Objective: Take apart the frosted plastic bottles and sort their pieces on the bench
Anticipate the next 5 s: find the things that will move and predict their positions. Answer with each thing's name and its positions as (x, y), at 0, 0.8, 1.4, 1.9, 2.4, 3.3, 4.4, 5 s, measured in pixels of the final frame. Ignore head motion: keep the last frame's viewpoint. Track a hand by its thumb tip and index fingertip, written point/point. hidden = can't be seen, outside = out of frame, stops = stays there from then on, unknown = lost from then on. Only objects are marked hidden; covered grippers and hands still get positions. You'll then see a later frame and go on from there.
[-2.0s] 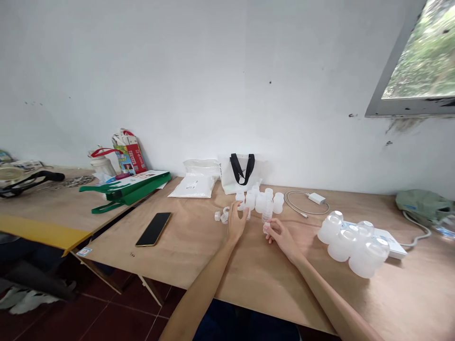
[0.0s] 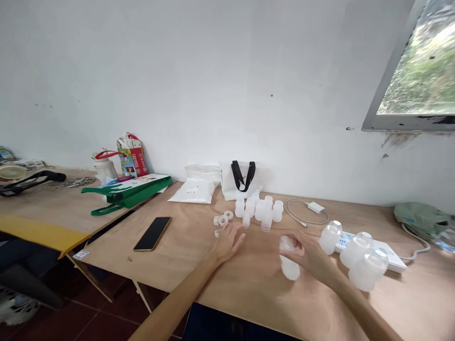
frosted plastic bottle: (289, 262) (261, 249) (258, 246) (266, 245) (266, 242) (267, 242) (272, 255) (264, 246)
clear bottle cap: (287, 244) (254, 245) (248, 239) (231, 220) (234, 219) hidden hidden hidden
left hand: (243, 235)/(245, 226) (256, 237)/(253, 246) (250, 231)/(248, 244) (236, 216)/(235, 219) (235, 220)/(233, 213) (227, 215)/(227, 211) (266, 234)/(264, 232) (261, 230)/(252, 246)

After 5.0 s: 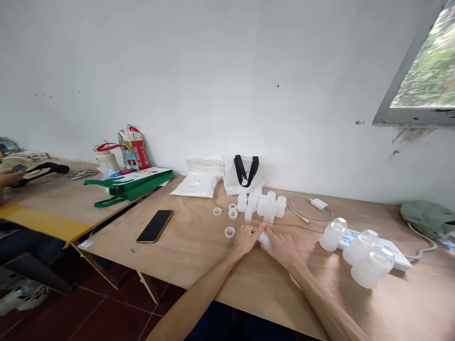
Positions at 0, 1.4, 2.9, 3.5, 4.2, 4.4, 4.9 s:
frosted plastic bottle: (266, 242) (267, 236) (274, 230) (273, 231) (273, 230) (273, 230) (266, 239)
white screw ring: hidden (259, 231) (268, 224) (268, 225) (267, 224) (267, 224) (258, 231)
left hand: (263, 226)/(254, 241) (259, 226)/(259, 234) (246, 211)/(249, 212) (250, 205)/(252, 204) (250, 208)/(251, 207) (249, 209)/(247, 204) (263, 229)/(258, 234)
right hand: (264, 243)/(261, 233) (261, 237)/(261, 230) (267, 227)/(269, 224) (266, 229)/(268, 224) (267, 228)/(268, 223) (267, 229)/(268, 223) (259, 242)/(262, 236)

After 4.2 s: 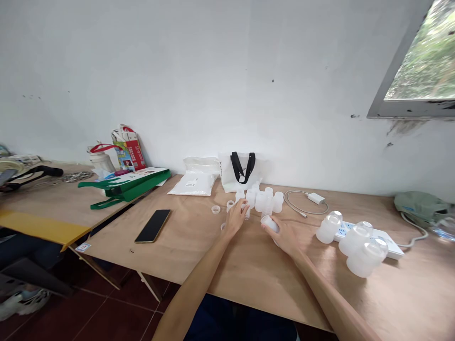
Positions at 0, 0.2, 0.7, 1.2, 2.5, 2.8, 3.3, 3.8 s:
frosted plastic bottle: (271, 225) (271, 226) (263, 235) (264, 233) (289, 201) (280, 197) (277, 195) (277, 195)
white screw ring: (223, 226) (223, 226) (223, 226) (223, 226) (224, 220) (224, 218) stops
white screw ring: (265, 220) (265, 220) (256, 228) (255, 226) hidden hidden hidden hidden
left hand: (248, 205)/(249, 204) (247, 206)/(244, 201) (260, 225)/(256, 230) (260, 228)/(254, 233) (230, 221)/(226, 209) (231, 221)/(224, 206) (230, 221)/(222, 205) (232, 220)/(229, 202)
right hand: (264, 224)/(266, 219) (264, 225)/(266, 219) (257, 238)/(260, 232) (259, 235)/(262, 230) (287, 207)/(289, 196) (285, 213)/(280, 198) (287, 219)/(280, 204) (315, 214)/(315, 199)

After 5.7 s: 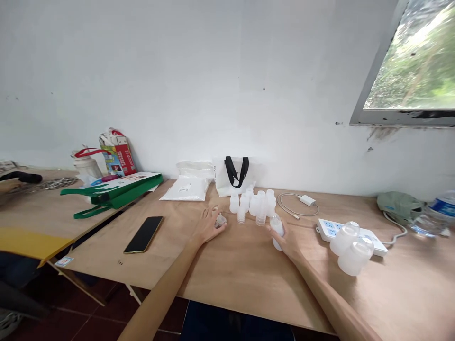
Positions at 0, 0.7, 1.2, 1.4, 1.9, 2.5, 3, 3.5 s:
frosted plastic bottle: (277, 234) (252, 244) (254, 239) (251, 239) (252, 240) (254, 239) (265, 234) (280, 228)
clear bottle cap: (274, 221) (240, 241) (243, 234) (239, 234) (241, 234) (238, 232) (247, 197) (261, 215)
white screw ring: hidden hidden hidden hidden hidden (247, 236) (261, 223) (284, 215)
clear silicone nipple: hidden hidden hidden hidden hidden hidden (260, 218) (287, 207)
left hand: (224, 223)/(223, 214) (251, 248)/(242, 243) (250, 237)/(245, 238) (248, 233)/(237, 243) (249, 238)/(243, 237) (244, 227)/(236, 237) (252, 199)/(249, 192) (269, 209)/(262, 205)
right hand: (268, 226)/(271, 220) (251, 249)/(252, 244) (253, 242)/(254, 238) (251, 242)/(252, 237) (248, 242)/(250, 237) (247, 246)/(249, 243) (256, 229)/(258, 227) (279, 214)/(278, 217)

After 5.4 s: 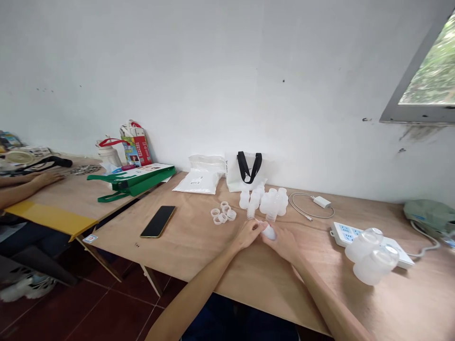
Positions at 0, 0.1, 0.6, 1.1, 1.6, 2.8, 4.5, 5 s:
frosted plastic bottle: (269, 233) (270, 233) (265, 232) (270, 233) (272, 233) (280, 233) (268, 234) (266, 233)
white screw ring: (262, 226) (263, 228) (261, 225) (262, 227) (264, 228) (275, 219) (261, 227) (255, 226)
left hand: (267, 224)/(260, 235) (270, 230)/(263, 234) (264, 216)/(257, 234) (263, 228)/(262, 231) (264, 225)/(260, 232) (249, 206)/(250, 208) (271, 229)/(264, 226) (265, 224)/(255, 232)
right hand: (263, 236)/(265, 228) (261, 239)/(262, 235) (264, 233)/(264, 225) (264, 237)/(262, 228) (266, 237)/(263, 226) (273, 223)/(272, 224) unknown

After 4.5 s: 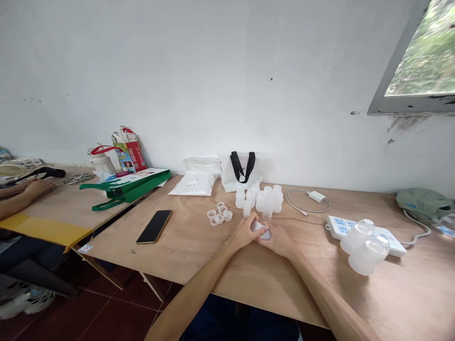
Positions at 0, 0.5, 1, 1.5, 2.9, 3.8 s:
frosted plastic bottle: (264, 232) (261, 231) (265, 223) (295, 211) (277, 196) hidden
white screw ring: (256, 225) (251, 225) (225, 212) (223, 211) stops
left hand: (266, 227)/(259, 225) (260, 222)/(250, 231) (230, 211)/(225, 210) (227, 211)/(222, 208) stops

